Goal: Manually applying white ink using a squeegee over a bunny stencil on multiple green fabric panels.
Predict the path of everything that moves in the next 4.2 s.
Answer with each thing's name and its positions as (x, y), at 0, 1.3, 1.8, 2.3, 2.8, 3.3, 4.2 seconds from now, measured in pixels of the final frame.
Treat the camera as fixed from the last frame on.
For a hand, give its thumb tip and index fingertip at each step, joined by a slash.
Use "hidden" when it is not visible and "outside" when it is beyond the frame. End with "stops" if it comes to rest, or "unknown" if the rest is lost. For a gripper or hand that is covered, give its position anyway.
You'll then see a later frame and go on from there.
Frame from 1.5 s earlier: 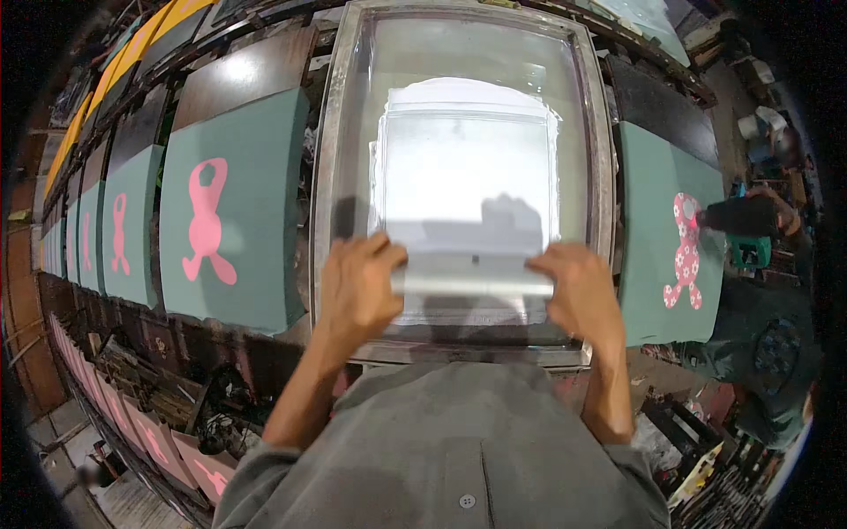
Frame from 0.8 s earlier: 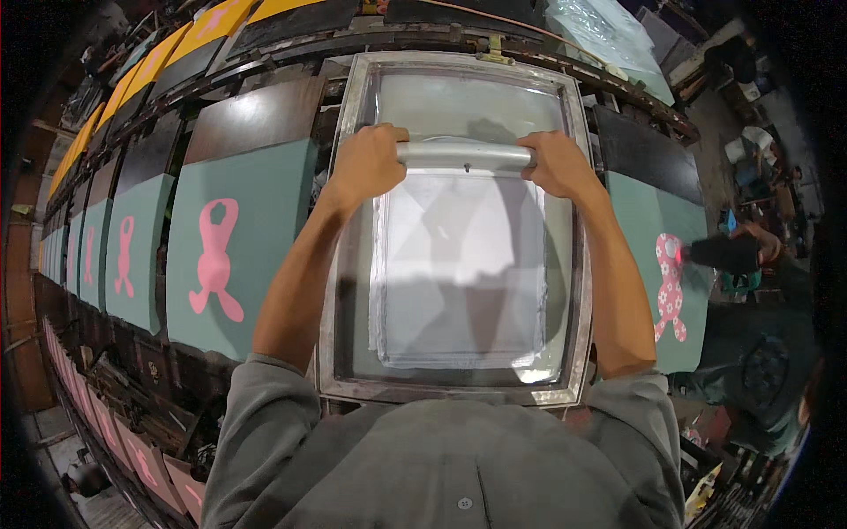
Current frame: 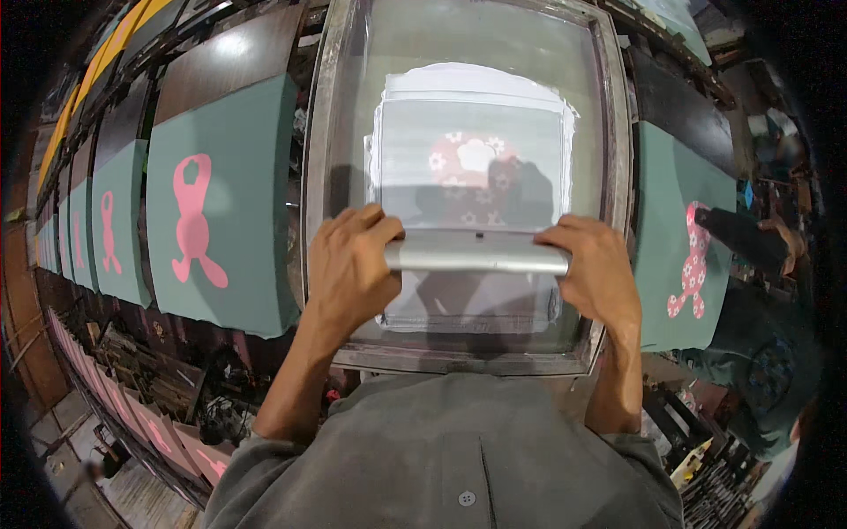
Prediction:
metal squeegee: (478, 247) (634, 220) (650, 204) (555, 187) (209, 252) (214, 206) (217, 179)
metal-framed printing screen: (470, 179) (468, 178) (471, 175) (397, 184) (229, 246) (234, 218) (179, 198)
left hand: (384, 257)/(391, 240) (308, 287)/(318, 288) (303, 285)/(315, 301) (238, 310)/(258, 312) (182, 393)/(197, 390) (176, 347)/(186, 351) (123, 276)/(135, 293)
right hand: (565, 265)/(544, 243) (597, 284)/(604, 276) (609, 268)/(614, 252) (533, 289)/(544, 279) (282, 313)/(295, 284) (270, 276)/(279, 250) (236, 259)/(250, 244)

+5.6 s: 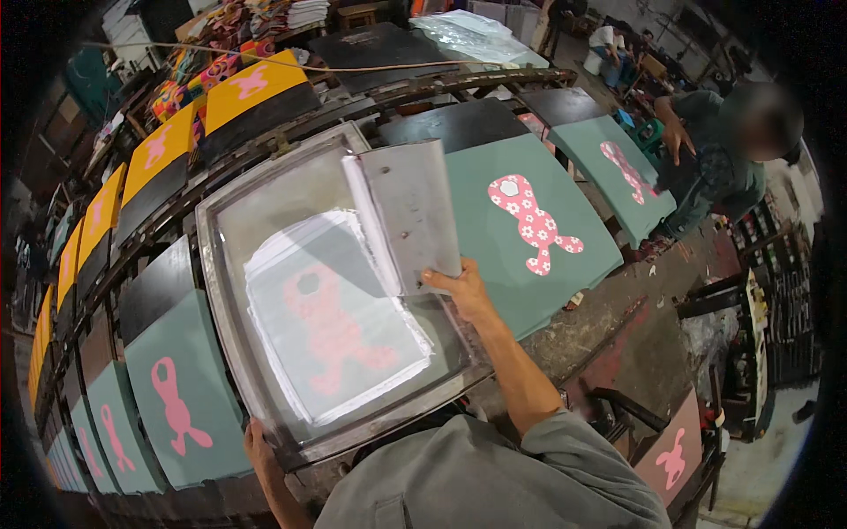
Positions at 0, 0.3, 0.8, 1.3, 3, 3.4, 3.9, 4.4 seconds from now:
metal squeegee: (406, 218) (416, 217) (304, 243) (304, 260) (329, 323) (361, 380) (365, 389) (291, 263)
left hand: (250, 419)/(262, 426) (242, 402)/(235, 394) (246, 288)/(237, 247) (259, 296)/(260, 279) (279, 353)/(277, 340) (314, 423)/(308, 402) (311, 429)/(309, 415) (237, 309)/(238, 286)
right hand: (423, 275)/(422, 267) (431, 270)/(432, 257) (354, 236)/(351, 221) (360, 237)/(346, 233) (387, 290)/(367, 285) (427, 350)/(400, 347) (434, 355)/(407, 351) (354, 235)/(339, 224)

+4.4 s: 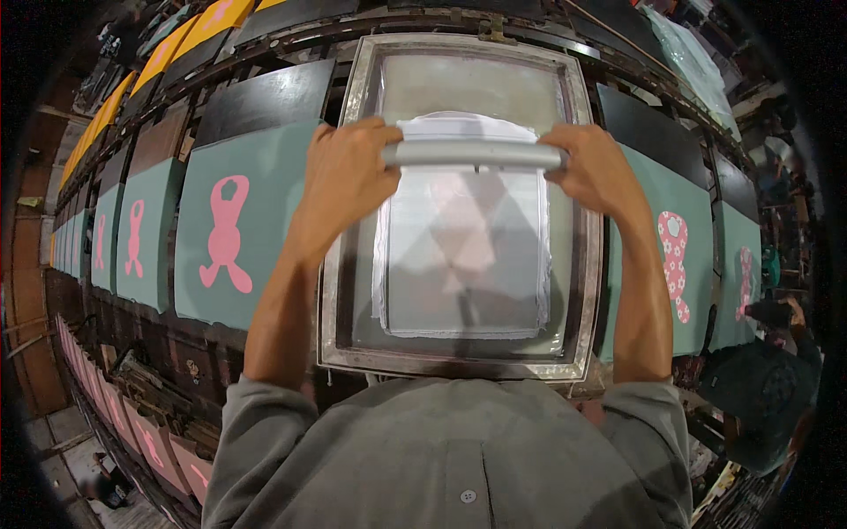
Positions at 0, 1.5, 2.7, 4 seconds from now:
metal squeegee: (475, 156) (477, 137) (469, 347) (614, 202)
left hand: (381, 167)/(396, 143) (403, 144)/(415, 126) (394, 362)/(402, 336) (318, 296)/(328, 311)
right hand: (553, 174)/(543, 152) (536, 157)/(529, 136) (545, 358)/(524, 336) (591, 264)/(597, 256)

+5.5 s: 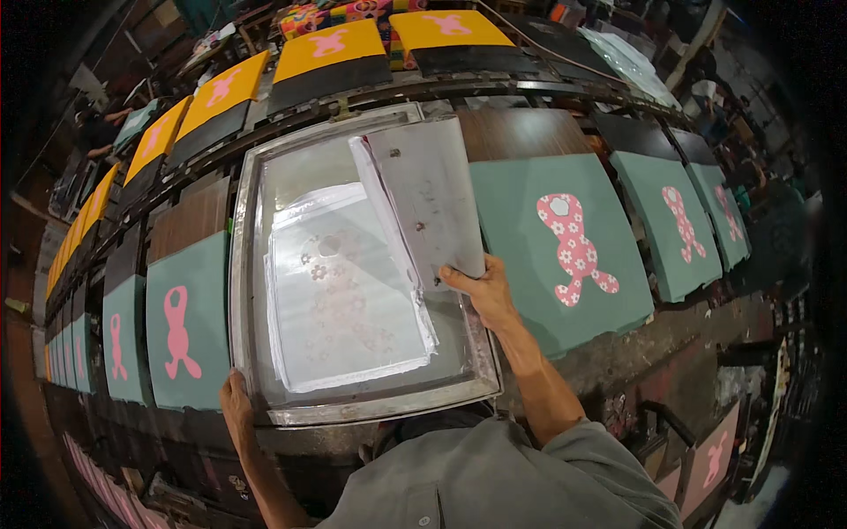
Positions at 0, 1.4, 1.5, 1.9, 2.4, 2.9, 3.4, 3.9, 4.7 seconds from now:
metal squeegee: (423, 205) (338, 233) (343, 241) (335, 213) (333, 197) (347, 266) (364, 364) (336, 205) (358, 341)
left hand: (230, 368)/(241, 390) (290, 262)/(293, 236) (294, 265)/(296, 250) (279, 235)/(288, 218) (279, 219)/(289, 203) (289, 291)/(294, 273) (303, 383)/(306, 368) (279, 230)/(290, 212) (301, 370)/(302, 346)
right hand: (441, 271)/(443, 260) (394, 232)/(380, 220) (400, 236)/(382, 225) (387, 206)/(377, 196) (385, 192)/(375, 176) (409, 262)/(395, 246) (429, 353)/(412, 338) (389, 206)/(381, 189) (429, 333)/(406, 318)

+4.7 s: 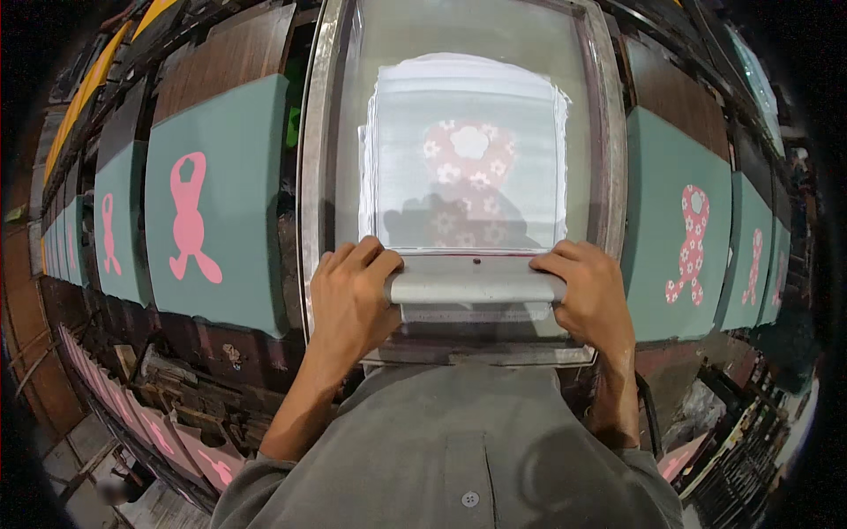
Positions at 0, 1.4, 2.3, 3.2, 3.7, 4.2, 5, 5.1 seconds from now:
metal squeegee: (476, 279) (467, 85) (478, 284) (478, 181) (475, 322) (482, 329) (650, 185) (650, 185)
left hand: (381, 298)/(392, 269) (371, 93)/(386, 74) (379, 292)/(389, 271) (381, 192)/(389, 175) (386, 342)/(397, 316) (383, 339)/(396, 312) (296, 275)/(307, 292) (296, 275)/(307, 293)
right hand: (562, 293)/(542, 265) (535, 106)/(530, 84) (562, 290)/(548, 268) (565, 196)/(544, 170) (559, 335)/(538, 310) (563, 335)/(554, 315) (613, 253)/(622, 236) (611, 252)/(620, 234)

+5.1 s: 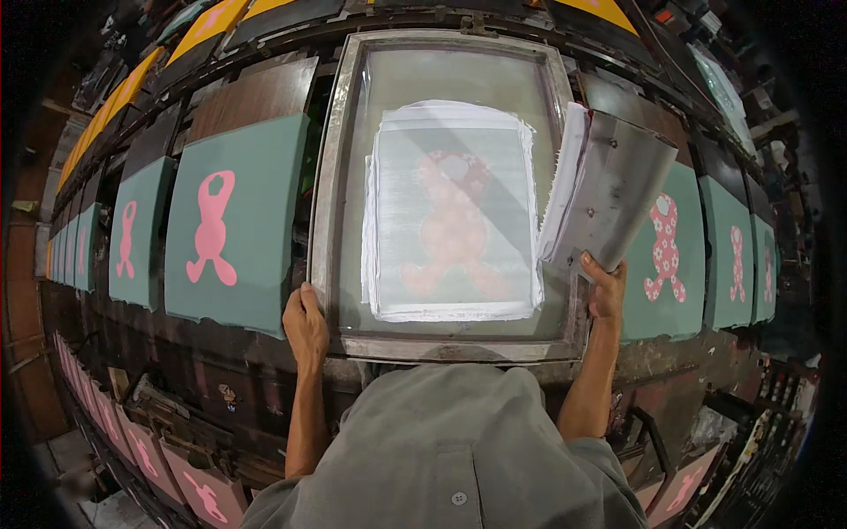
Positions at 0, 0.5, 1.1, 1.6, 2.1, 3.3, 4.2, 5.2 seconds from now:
metal squeegee: (610, 192) (610, 188) (331, 177) (249, 169) (265, 152) (322, 146) (225, 164) (232, 146)
metal-framed printing screen: (453, 192) (442, 193) (267, 207) (242, 203) (241, 202) (241, 200) (235, 195) (235, 195)
left hand: (303, 284)/(311, 306) (287, 290)/(296, 315) (166, 295)/(174, 316) (151, 281)/(157, 297) (153, 274)/(159, 289) (165, 259)/(174, 260) (190, 187)/(193, 172) (192, 169)/(198, 156)
right hand: (582, 254)/(593, 243) (583, 259)/(585, 248) (337, 256)/(350, 246) (259, 237)/(271, 226) (262, 219)/(274, 208) (301, 213)/(317, 205) (266, 162)/(256, 152) (275, 145)/(271, 136)

